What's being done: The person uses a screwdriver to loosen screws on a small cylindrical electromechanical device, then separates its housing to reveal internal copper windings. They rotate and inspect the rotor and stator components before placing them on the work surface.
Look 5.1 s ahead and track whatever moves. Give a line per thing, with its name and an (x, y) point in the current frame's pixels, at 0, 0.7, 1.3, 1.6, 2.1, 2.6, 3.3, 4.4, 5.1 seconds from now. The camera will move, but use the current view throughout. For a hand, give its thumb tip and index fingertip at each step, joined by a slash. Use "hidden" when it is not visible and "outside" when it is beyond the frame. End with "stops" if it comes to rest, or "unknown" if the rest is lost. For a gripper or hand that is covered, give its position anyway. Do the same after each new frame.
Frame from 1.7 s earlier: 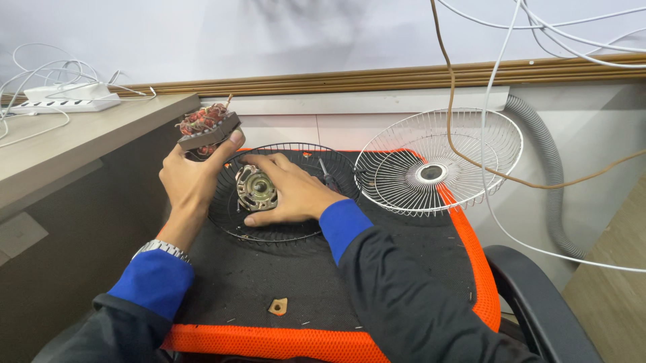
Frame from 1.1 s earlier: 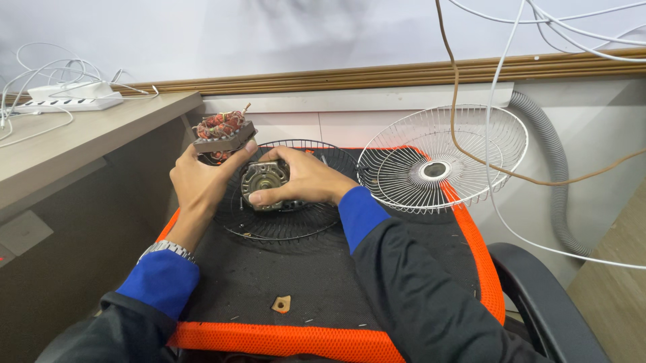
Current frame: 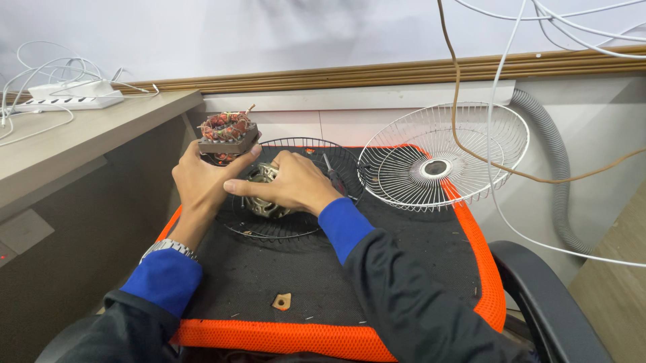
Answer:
stator with copper windings: (227, 136) (263, 161) (289, 188) stops
brass-coloured front motor cover: (265, 200) (315, 127) (282, 122) (264, 138) (262, 138) (251, 152) (259, 156) (250, 141) (230, 141)
silver rotor with shaft: hidden hidden (281, 130) (270, 118) (269, 116) (264, 134) (278, 143) (275, 136) (250, 147)
brass-coloured rear motor cover: (262, 184) (307, 133) hidden hidden hidden hidden hidden hidden hidden
left hand: (254, 151)/(217, 146) (271, 181)/(241, 157) (241, 135)/(239, 134) (256, 128)/(260, 134) (254, 130)/(256, 128) (246, 152)/(250, 124) (258, 145)/(267, 132) (243, 144)/(241, 120) (200, 127)/(246, 150)
right hand: (232, 192)/(280, 178) (281, 142)/(322, 130) (262, 163)/(296, 113) (255, 194)/(267, 131) (253, 189)/(266, 125) (287, 130)/(289, 141) (271, 151)/(261, 131) (265, 153)/(265, 121) (244, 128)/(241, 182)

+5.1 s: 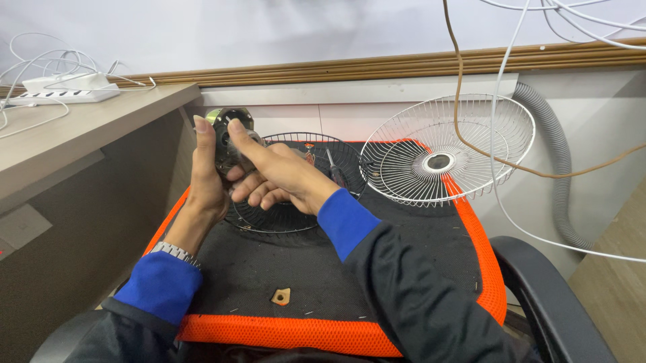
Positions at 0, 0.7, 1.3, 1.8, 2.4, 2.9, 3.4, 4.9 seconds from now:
left hand: (197, 122)/(245, 145) (213, 108)/(250, 138) (220, 116)/(253, 143) (202, 112)/(246, 132) (203, 110)/(248, 136) (202, 115)/(245, 134) (196, 114)/(242, 133) (200, 114)/(243, 126)
right hand: (243, 123)/(240, 178) (239, 149)/(246, 118) (252, 122)/(247, 133) (244, 126)/(247, 129) (237, 151)/(235, 115) (243, 117)/(236, 139) (240, 135)/(249, 126) (234, 151)/(231, 114)

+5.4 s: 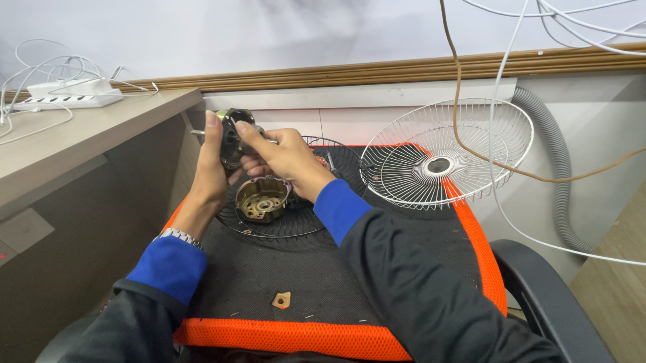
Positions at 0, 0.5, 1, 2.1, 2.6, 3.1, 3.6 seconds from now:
brass-coloured front motor cover: (231, 137) (233, 136) (238, 137) (211, 154) stops
silver rotor with shaft: (251, 139) (251, 139) (255, 142) (232, 160) (230, 161) (232, 161) (227, 162)
left hand: (208, 117)/(249, 140) (207, 115)/(247, 136) (214, 120)/(256, 140) (175, 146)/(224, 144) (172, 146)/(222, 142) (178, 148)/(227, 156) (171, 153)/(219, 148)
right hand: (241, 126)/(240, 150) (235, 146)/(253, 129) (248, 138)/(248, 139) (207, 171)/(227, 143) (217, 175)/(226, 147) (224, 150)/(224, 178) (208, 178)/(225, 146)

